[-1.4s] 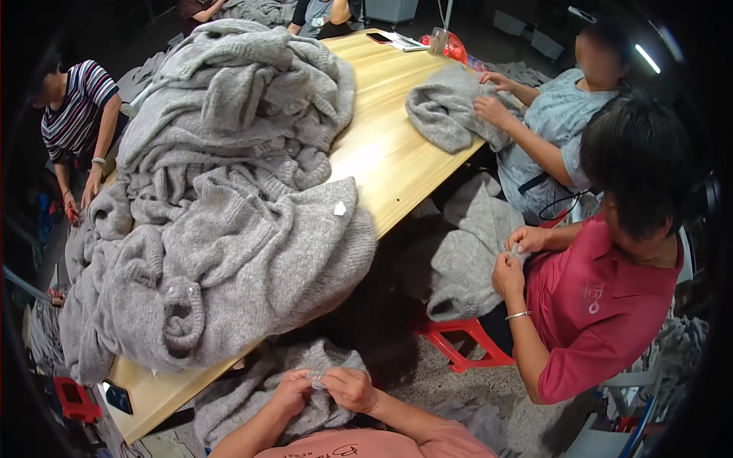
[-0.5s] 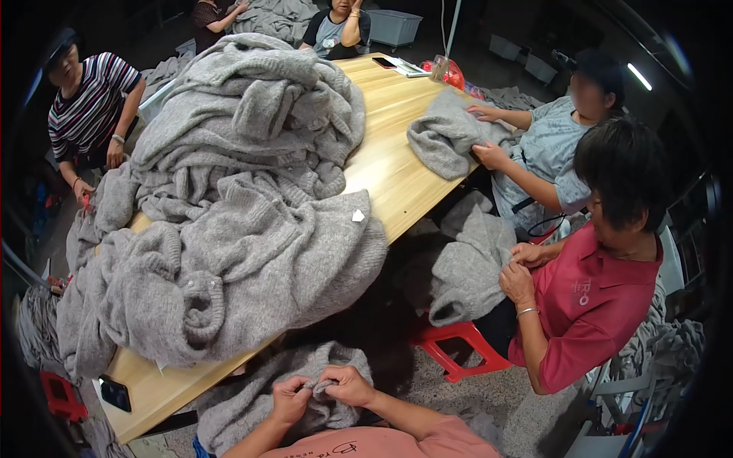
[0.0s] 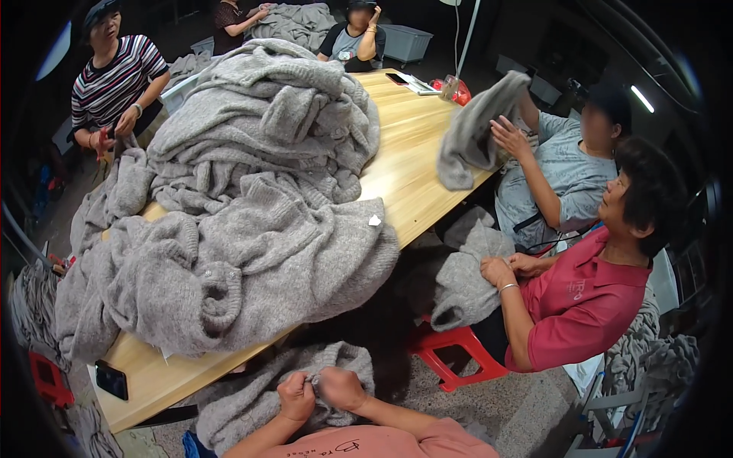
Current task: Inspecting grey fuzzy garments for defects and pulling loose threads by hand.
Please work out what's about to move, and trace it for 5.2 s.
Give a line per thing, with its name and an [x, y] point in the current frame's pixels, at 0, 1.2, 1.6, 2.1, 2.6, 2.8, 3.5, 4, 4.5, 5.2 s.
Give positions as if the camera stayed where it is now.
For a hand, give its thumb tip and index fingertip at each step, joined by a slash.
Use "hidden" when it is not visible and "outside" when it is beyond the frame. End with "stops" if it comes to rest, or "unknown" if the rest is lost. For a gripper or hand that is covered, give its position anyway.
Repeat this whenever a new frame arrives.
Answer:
grey fuzzy buttoned cardigan: [281, 392] [288, 393] [271, 402] [267, 399] [274, 406] [275, 406] [304, 401] [302, 399] [276, 394] [276, 387]
left hand: [305, 381]/[309, 378] [325, 389]/[314, 389] [317, 390]/[315, 387] [317, 382]/[315, 381] [331, 396]/[330, 401] [314, 374]/[314, 375] [303, 364]/[308, 363] [296, 359]/[300, 356] [317, 375]/[317, 373] [310, 379]/[312, 378]
right hand: [324, 382]/[321, 376] [348, 368]/[341, 357] [325, 386]/[319, 373] [328, 382]/[328, 380] [328, 390]/[330, 391] [335, 378]/[342, 374] [354, 400]/[364, 382] [371, 406]/[367, 389] [336, 410]/[327, 407] [323, 388]/[317, 386]

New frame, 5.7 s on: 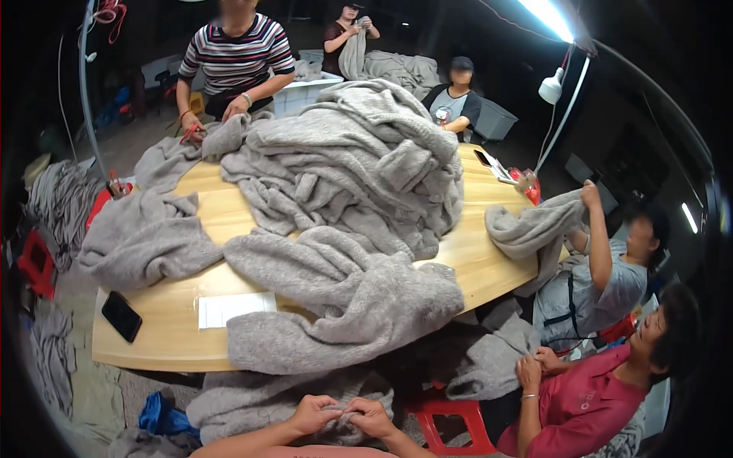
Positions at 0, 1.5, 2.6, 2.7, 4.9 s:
grey fuzzy buttoned cardigan: [292, 408] [254, 426] [300, 410] stops
black smartphone: [121, 316] [113, 319] [140, 319] [143, 318] [244, 389]
left hand: [340, 411]/[339, 407] [131, 321]/[115, 315] [145, 331]/[131, 338] [146, 331]/[131, 338] [205, 370]/[272, 374]
right hand: [348, 418]/[342, 412] [361, 416]/[349, 410] [306, 318]/[309, 299] [304, 318]/[305, 301] unknown

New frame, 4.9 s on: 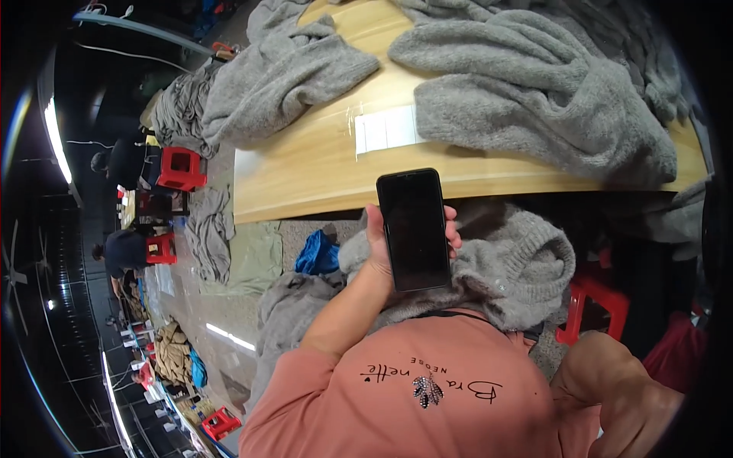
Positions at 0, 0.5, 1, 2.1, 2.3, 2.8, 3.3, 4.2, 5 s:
grey fuzzy buttoned cardigan: [475, 263] [475, 263] [475, 263] [475, 263] [446, 261] [446, 262] [447, 263] [438, 260] [463, 264]
black smartphone: [413, 229] [417, 236] [430, 225] [434, 237] [314, 164] [126, 120] [133, 116] [207, 186] [275, 179]
left hand: [363, 206]/[455, 211] [366, 213]/[455, 222] [378, 200]/[468, 212] [399, 196]/[464, 215] [307, 140]/[336, 141] [114, 93]/[123, 102] [129, 89]/[135, 100] [184, 177]/[205, 170] [339, 226]/[339, 219]

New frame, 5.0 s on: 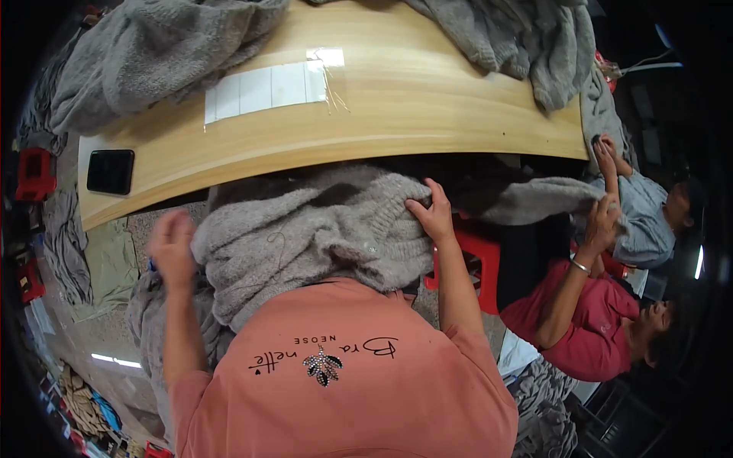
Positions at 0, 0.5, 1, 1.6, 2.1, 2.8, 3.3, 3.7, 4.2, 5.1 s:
grey fuzzy buttoned cardigan: [321, 235] [330, 238] [334, 240] [342, 238] [366, 242] [342, 223] [331, 231] [331, 225] [335, 229] [338, 220]
left hand: [183, 219]/[182, 211] [276, 258]/[264, 233] [237, 224]/[230, 213] [333, 285]/[328, 280] [284, 312]/[274, 305] [364, 257]/[370, 245] [362, 239]/[360, 240] [355, 254]/[356, 250] [366, 246]/[363, 249] [342, 237]/[344, 234]
right hand: [417, 194]/[426, 181] [464, 203]/[464, 205] [395, 261]/[389, 246] [392, 242]/[385, 216] [496, 216]/[500, 207] [389, 275]/[378, 261] [382, 256]/[375, 246] [381, 251]/[376, 239] [377, 269]/[375, 263] [359, 239]/[355, 230]

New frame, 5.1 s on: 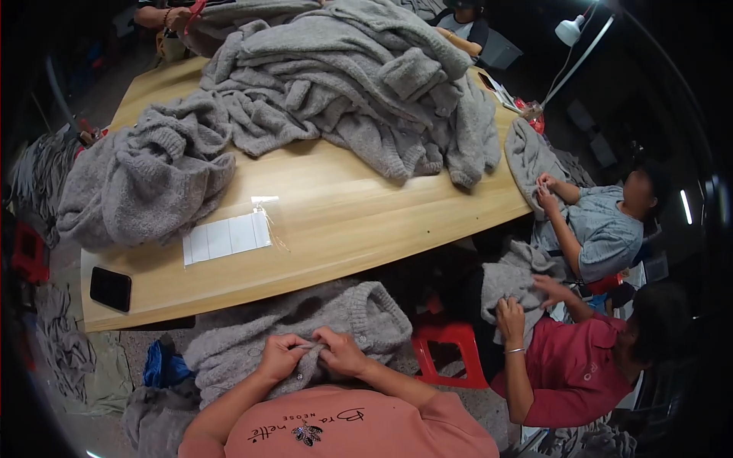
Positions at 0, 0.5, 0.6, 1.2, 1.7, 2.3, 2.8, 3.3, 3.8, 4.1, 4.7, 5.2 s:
grey fuzzy buttoned cardigan: [300, 334] [296, 334] [297, 337] [290, 338] [291, 352] [292, 337] [296, 333] [295, 329] [295, 329] [297, 334] [286, 341] [287, 348]
left hand: [309, 348]/[310, 346] [304, 347]/[307, 346] [305, 349]/[309, 346] [292, 347]/[290, 345] [299, 337]/[298, 339] [302, 351]/[302, 351] [295, 347]/[297, 346] [296, 343]/[297, 340] [292, 343]/[294, 339] [291, 350]/[293, 348] [280, 349]/[284, 344] [262, 362]/[262, 364]
right hand: [322, 348]/[317, 342] [323, 348]/[318, 342] [323, 349]/[320, 345] [348, 325]/[345, 322] [335, 342]/[326, 331] [312, 372]/[301, 361] [307, 353]/[301, 348] [309, 346]/[302, 341] [300, 344]/[299, 337] [301, 350]/[305, 348] [303, 338]/[304, 339] [324, 334]/[322, 331]

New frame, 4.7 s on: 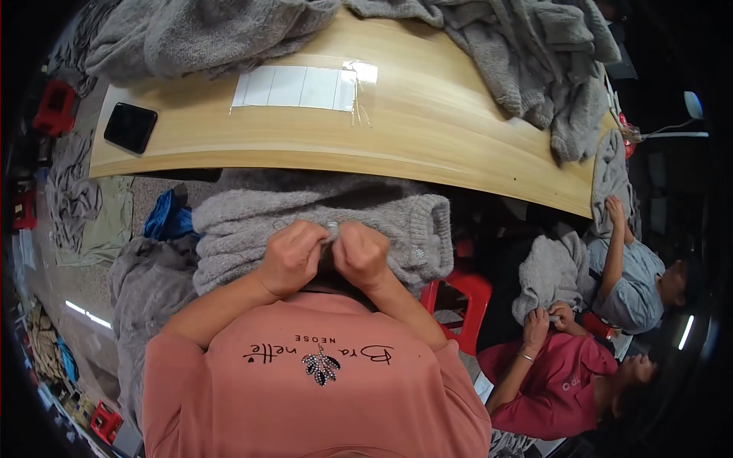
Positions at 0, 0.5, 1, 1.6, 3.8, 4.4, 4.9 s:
grey fuzzy buttoned cardigan: [323, 229] [320, 238] [282, 237] [94, 429] hidden hidden hidden
grey fuzzy buttoned cardigan: [235, 29] [235, 29] [235, 29] [235, 29] [396, 174] [458, 302] [416, 280]
left hand: [313, 237]/[321, 233] [284, 245]/[283, 247] [365, 281]/[379, 229] unknown
right hand: [344, 233]/[345, 234] [368, 236]/[368, 232] [388, 256]/[393, 256] [334, 239]/[335, 230] [486, 311]/[518, 286] [532, 384]/[546, 336] [449, 351]/[447, 297]

